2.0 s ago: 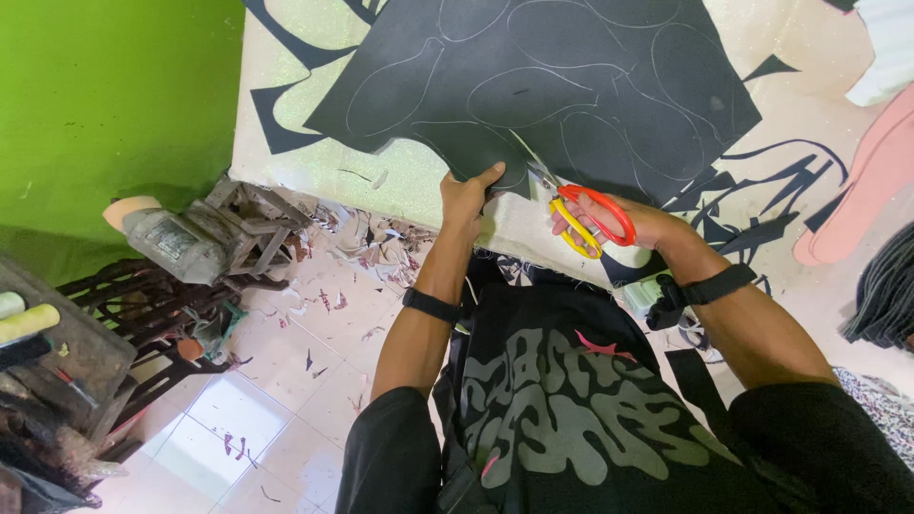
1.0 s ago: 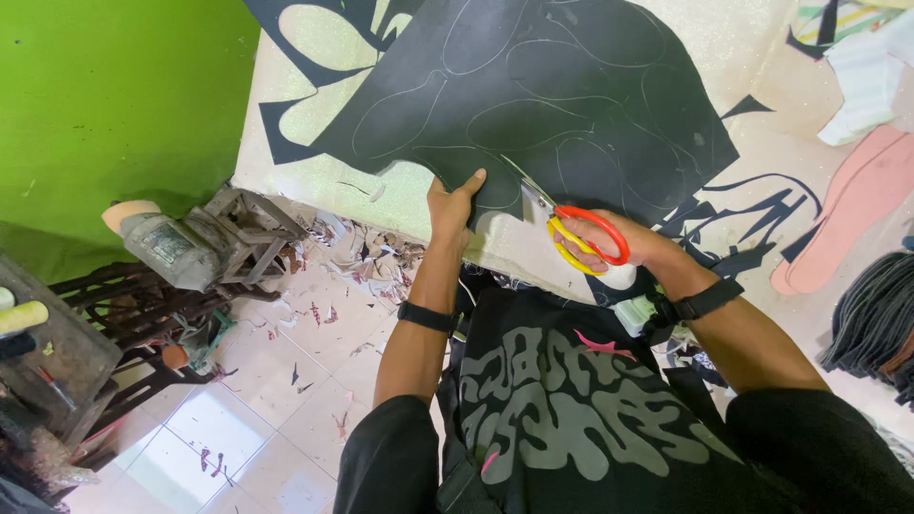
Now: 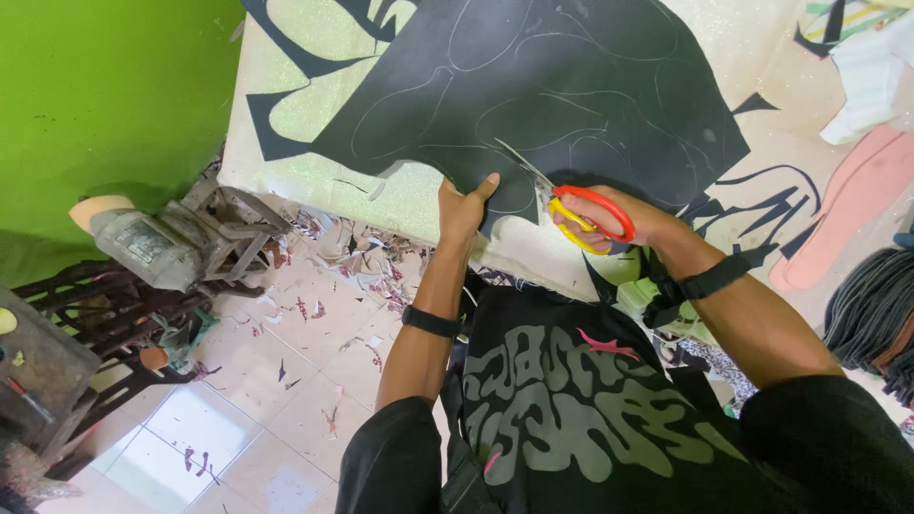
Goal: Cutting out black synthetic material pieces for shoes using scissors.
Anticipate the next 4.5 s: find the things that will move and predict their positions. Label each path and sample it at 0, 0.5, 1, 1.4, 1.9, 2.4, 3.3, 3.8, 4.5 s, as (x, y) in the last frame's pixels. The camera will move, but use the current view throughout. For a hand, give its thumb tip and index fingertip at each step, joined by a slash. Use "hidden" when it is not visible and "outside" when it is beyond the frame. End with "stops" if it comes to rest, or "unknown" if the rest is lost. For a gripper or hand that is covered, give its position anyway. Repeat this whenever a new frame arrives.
red and yellow handled scissors: (560, 196) (546, 190) (538, 183) (533, 180) (533, 174) (534, 157) (519, 151) (504, 150) (499, 153)
large black sheet with traced outlines: (540, 103) (523, 106) (526, 103) (526, 97) (525, 99) (520, 97) (514, 97) (507, 96) (506, 95)
left hand: (495, 177)/(481, 163) (492, 180)/(477, 164) (493, 181)/(479, 166) (493, 183)/(479, 169) (493, 183)/(481, 172) (494, 184)/(481, 172) (494, 186)/(482, 171) (490, 187)/(480, 171) (466, 169)/(467, 165)
right hand: (562, 194)/(560, 226) (548, 190)/(546, 217) (537, 176)/(537, 208) (533, 176)/(536, 207) (535, 169)/(538, 197) (538, 155)/(546, 182) (519, 149)/(533, 174) (504, 146)/(522, 172) (500, 154)/(517, 173)

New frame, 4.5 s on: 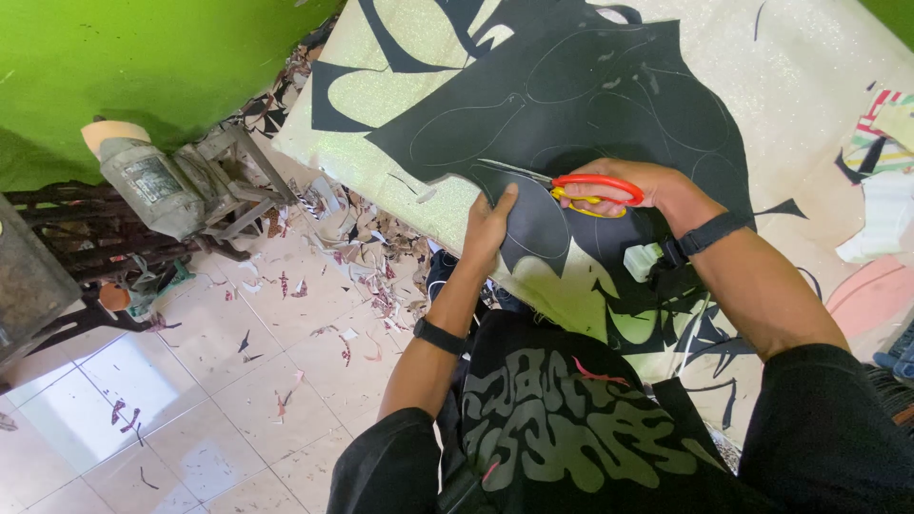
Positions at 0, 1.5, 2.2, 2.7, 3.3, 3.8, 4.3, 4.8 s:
red and yellow handled scissors: (560, 187) (543, 177) (530, 171) (530, 169) (659, 201) (649, 264) (642, 299) (597, 259)
large black sheet with traced outlines: (578, 136) (575, 132) (574, 131) (574, 130) (584, 145) (604, 189) (606, 223) (600, 213)
left hand: (521, 192)/(520, 187) (488, 175)/(501, 184) (490, 175)/(504, 179) (494, 173)/(499, 193) (531, 181)/(530, 194) (565, 219)/(574, 235) (455, 225)/(480, 212) (462, 189)/(468, 177)
right hand: (563, 189)/(569, 210) (542, 180)/(552, 200) (535, 179)/(539, 191) (540, 177)/(546, 190) (653, 230)/(636, 215) (616, 268)/(627, 268) (601, 311)/(625, 299) (562, 283)/(586, 276)

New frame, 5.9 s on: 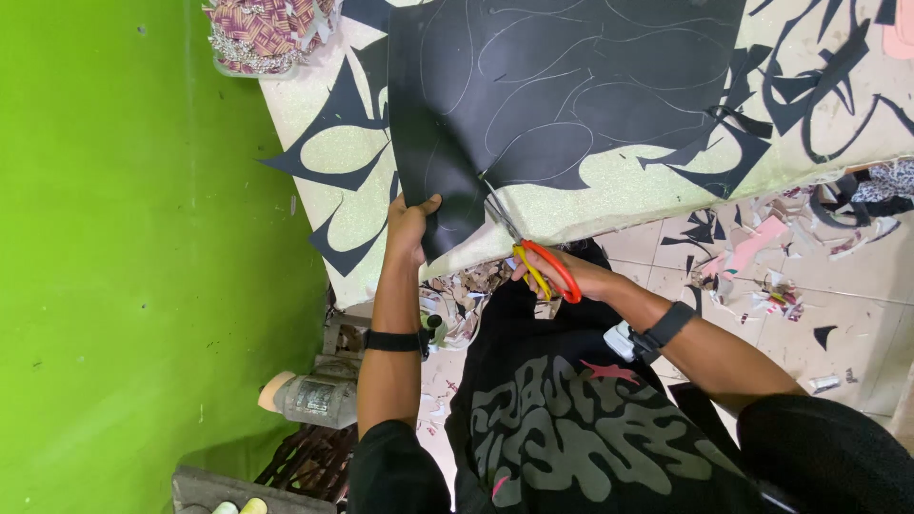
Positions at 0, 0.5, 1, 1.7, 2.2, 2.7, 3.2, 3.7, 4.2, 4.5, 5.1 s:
red and yellow handled scissors: (523, 247) (521, 238) (543, 240) (523, 238) (522, 235) (541, 221) (627, 224) (682, 229) (865, 156) outside outside
large black sheet with traced outlines: (550, 79) (551, 41) (616, 42) (607, 54) (584, 70) (561, 75) (563, 119) (766, 291) stops
small black piece with oval outline: hidden hidden hidden hidden hidden hidden hidden (532, 173) (689, 4) outside (757, 72)
left hand: (439, 199)/(436, 185) (440, 196)/(438, 183) (450, 194)/(446, 181) (445, 211)/(440, 196) (442, 213)/(439, 198) (424, 223)/(416, 203) (508, 183)/(493, 154) (522, 186)/(510, 159) (708, 73)/(676, 1) (846, 29)/outside (907, 62)/(871, 7)
right hand: (527, 248)/(513, 262) (526, 243)/(511, 247) (545, 243)/(528, 253) (519, 247)/(516, 256) (522, 239)/(518, 260) (539, 233)/(538, 248) (619, 241)/(629, 246) (686, 253)/(710, 237) (830, 205)/(869, 149) outside/(892, 135) outside/(870, 104)

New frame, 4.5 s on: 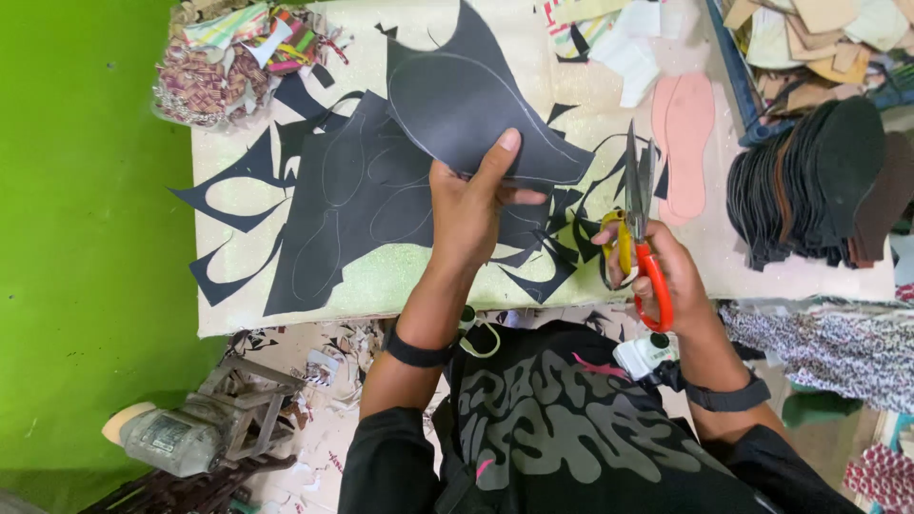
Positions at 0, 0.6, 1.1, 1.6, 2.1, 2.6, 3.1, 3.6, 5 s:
red and yellow handled scissors: (638, 243) (586, 203) (577, 204) (569, 194) (566, 197) (571, 200) (566, 204) (568, 198) (550, 243)
small black piece with oval outline: (471, 107) (400, 132) (402, 155) (411, 154) (417, 157) (410, 147) (400, 147) (406, 139) (424, 132)
left hand: (510, 135)/(505, 118) (480, 141)/(463, 110) (527, 133)/(523, 135) (541, 123)/(537, 123) (533, 124)/(505, 96) (524, 129)/(499, 97) (517, 139)/(496, 103) (526, 143)/(512, 125) (469, 177)/(466, 168)
right hand: (640, 282)/(615, 229) (614, 274)/(549, 189) (600, 282)/(540, 177) (584, 266)/(526, 202) (584, 269)/(531, 215) (596, 267)/(543, 222) (585, 272)/(545, 227) (586, 263)/(542, 218) (562, 281)/(533, 240)

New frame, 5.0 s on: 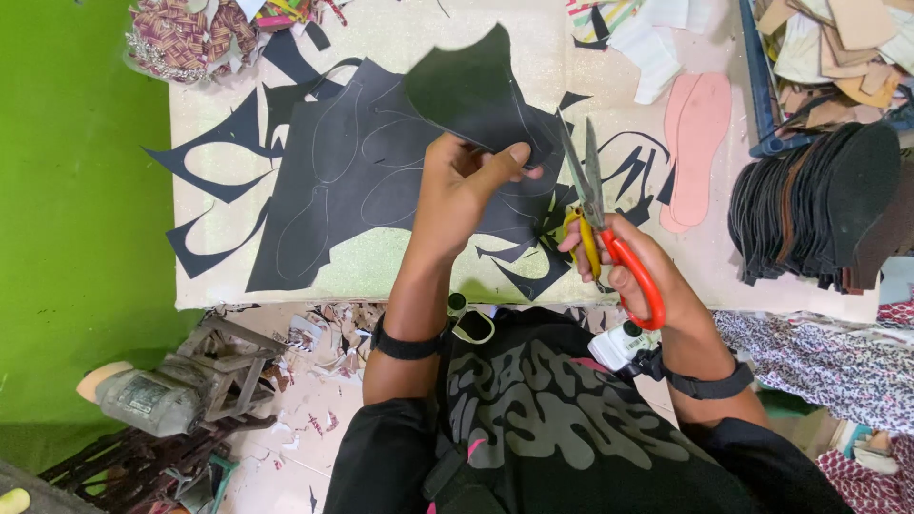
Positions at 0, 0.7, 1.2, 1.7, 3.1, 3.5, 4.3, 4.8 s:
red and yellow handled scissors: (600, 231) (502, 247) (480, 253) (476, 257) (471, 265) (466, 266) (465, 257) (470, 263)
small black piece with oval outline: (476, 97) (416, 114) (395, 117) (396, 116) (354, 102) (349, 105) (359, 108) (376, 119)
left hand: (522, 153)/(517, 142) (461, 182)/(451, 172) (442, 185)/(436, 170) (439, 188)/(425, 184) (399, 159)/(411, 158) (394, 161)/(411, 164) (410, 176)/(425, 185) (432, 190)/(440, 209)
right hand: (619, 274)/(574, 226) (513, 305)/(482, 237) (480, 307)/(463, 250) (475, 319)/(462, 268) (472, 320)/(462, 274) (474, 327)/(454, 274) (475, 307)/(450, 262) (475, 312)/(443, 266)

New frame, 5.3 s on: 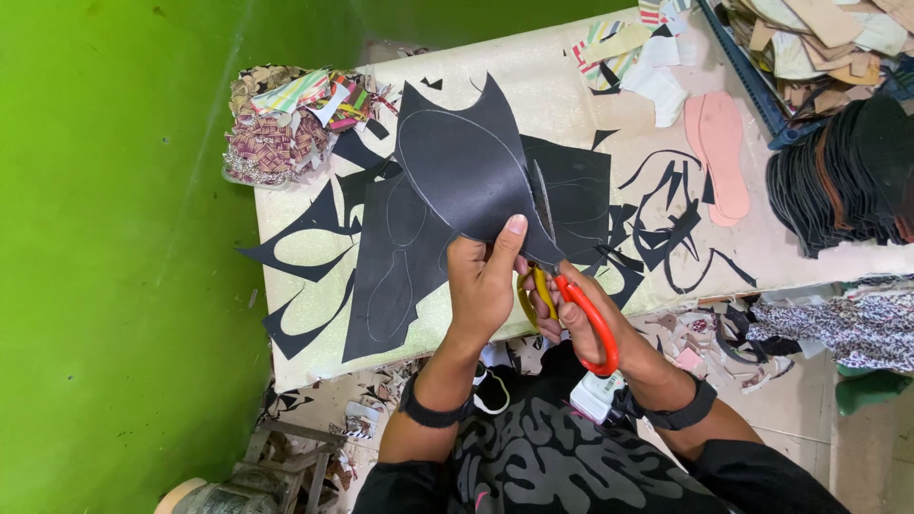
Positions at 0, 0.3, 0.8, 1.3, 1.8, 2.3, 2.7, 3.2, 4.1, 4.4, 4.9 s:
red and yellow handled scissors: (557, 276) (561, 273) (562, 276) (567, 283) (573, 280) (573, 293) (574, 294) (577, 297) (572, 278) stops
small black piece with oval outline: (468, 164) (475, 167) (482, 170) (491, 179) (489, 178) (494, 184) (494, 188) (504, 195) (510, 204) stops
left hand: (518, 222)/(526, 239) (527, 225)/(534, 245) (532, 229)/(539, 248) (539, 235)/(546, 259) (539, 237)/(546, 259) (528, 215)/(529, 216) (529, 216)/(529, 214) (536, 222)/(539, 225) (539, 232)/(543, 232) (536, 236)/(537, 235) (537, 238)/(537, 243)
right hand: (571, 310)/(520, 278) (574, 312)/(532, 280) (570, 318)/(529, 281) (571, 316)/(536, 290) (583, 314)/(537, 276) (582, 327)/(536, 285) (577, 320)/(551, 304) (575, 320)/(534, 277) (583, 315)/(544, 287) (580, 314)/(556, 287) (578, 316)/(555, 284)

